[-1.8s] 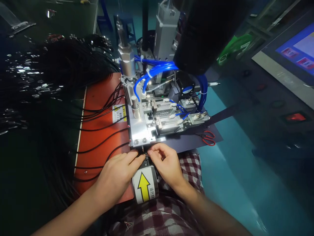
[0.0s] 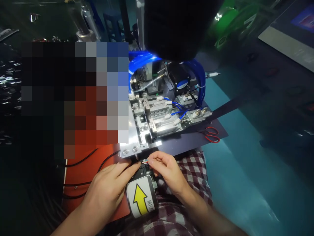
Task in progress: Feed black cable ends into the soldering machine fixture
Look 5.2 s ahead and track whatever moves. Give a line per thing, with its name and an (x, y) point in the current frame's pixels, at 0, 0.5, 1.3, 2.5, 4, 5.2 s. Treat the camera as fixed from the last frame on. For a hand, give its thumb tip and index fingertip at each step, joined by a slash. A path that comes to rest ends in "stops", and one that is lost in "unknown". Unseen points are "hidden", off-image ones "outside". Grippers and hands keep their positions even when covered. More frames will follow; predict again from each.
black cable with stripped wire ends: (84, 195) (86, 192) (84, 194) (80, 199) (76, 205) (89, 175)
left hand: (128, 174)/(139, 165) (128, 175)/(139, 165) (130, 174)/(140, 165) (127, 177)/(140, 165) (115, 202)/(120, 177) (79, 224)/(82, 232)
right hand: (148, 160)/(149, 164) (148, 160)/(149, 164) (146, 156)/(148, 164) (144, 158)/(148, 164) (144, 160)/(148, 166) (168, 163)/(167, 171)

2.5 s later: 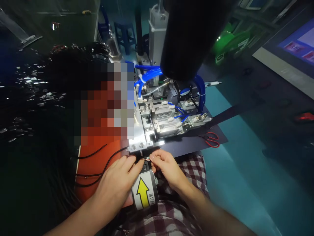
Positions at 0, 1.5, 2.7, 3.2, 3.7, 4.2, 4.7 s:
black cable with stripped wire ends: (96, 182) (93, 186) (103, 162) stops
black cable with stripped wire ends: hidden hidden (82, 207) (101, 182) (124, 190) (122, 185) (122, 184)
left hand: (133, 170)/(144, 160) (121, 191)/(127, 169) (93, 203)/(95, 211) (99, 185)/(104, 182) (150, 189)/(148, 194) (148, 181)/(141, 185) (147, 180)/(148, 175)
right hand: (149, 154)/(152, 160) (148, 156)/(151, 162) (170, 161)/(169, 168) (156, 183)/(155, 175) (160, 183)/(158, 174) (154, 174)/(152, 177) (146, 178)/(148, 181)

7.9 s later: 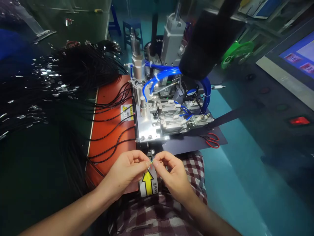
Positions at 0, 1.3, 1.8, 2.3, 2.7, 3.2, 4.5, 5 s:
black cable with stripped wire ends: (133, 163) (134, 162) (134, 161) (134, 163) (134, 162) (109, 170) (111, 162) (111, 162)
left hand: (153, 162)/(149, 167) (155, 162)/(149, 166) (152, 161)/(149, 166) (152, 161)/(150, 167) (153, 162)/(150, 167) (146, 158)/(150, 158) (142, 157)/(151, 153) (144, 156)/(151, 152)
right hand: (154, 162)/(154, 166) (153, 163)/(155, 167) (152, 162)/(154, 166) (154, 163)/(155, 166) (154, 163)/(155, 168) (157, 154)/(159, 158) (156, 150)/(158, 154) (157, 151)/(158, 154)

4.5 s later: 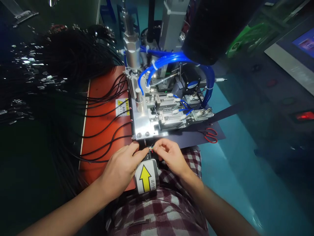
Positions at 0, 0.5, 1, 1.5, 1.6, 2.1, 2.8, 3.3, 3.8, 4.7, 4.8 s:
left hand: (139, 155)/(148, 150) (140, 154)/(148, 149) (140, 155)/(148, 150) (140, 156)/(149, 150) (140, 155)/(148, 151) (140, 155)/(149, 151) (138, 156)/(146, 149) (137, 155)/(147, 150) (130, 162)/(145, 149) (135, 162)/(147, 150) (134, 163)/(147, 150)

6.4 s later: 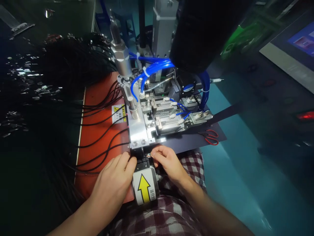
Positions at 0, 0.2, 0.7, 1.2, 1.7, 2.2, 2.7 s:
black cable with stripped wire ends: (97, 173) (99, 174) (101, 174) (101, 177) (97, 179) (99, 170) (89, 164)
left hand: (124, 168)/(134, 164) (131, 170)/(143, 161) (137, 168)/(148, 159) (139, 169)/(147, 164) (110, 193)/(121, 172) (118, 187)/(121, 167) (115, 168)/(117, 149)
right hand: (151, 153)/(152, 157) (151, 153)/(153, 156) (151, 151)/(153, 157) (149, 154)/(151, 160) (148, 154)/(150, 161) (159, 150)/(155, 155) (177, 201)/(169, 195)

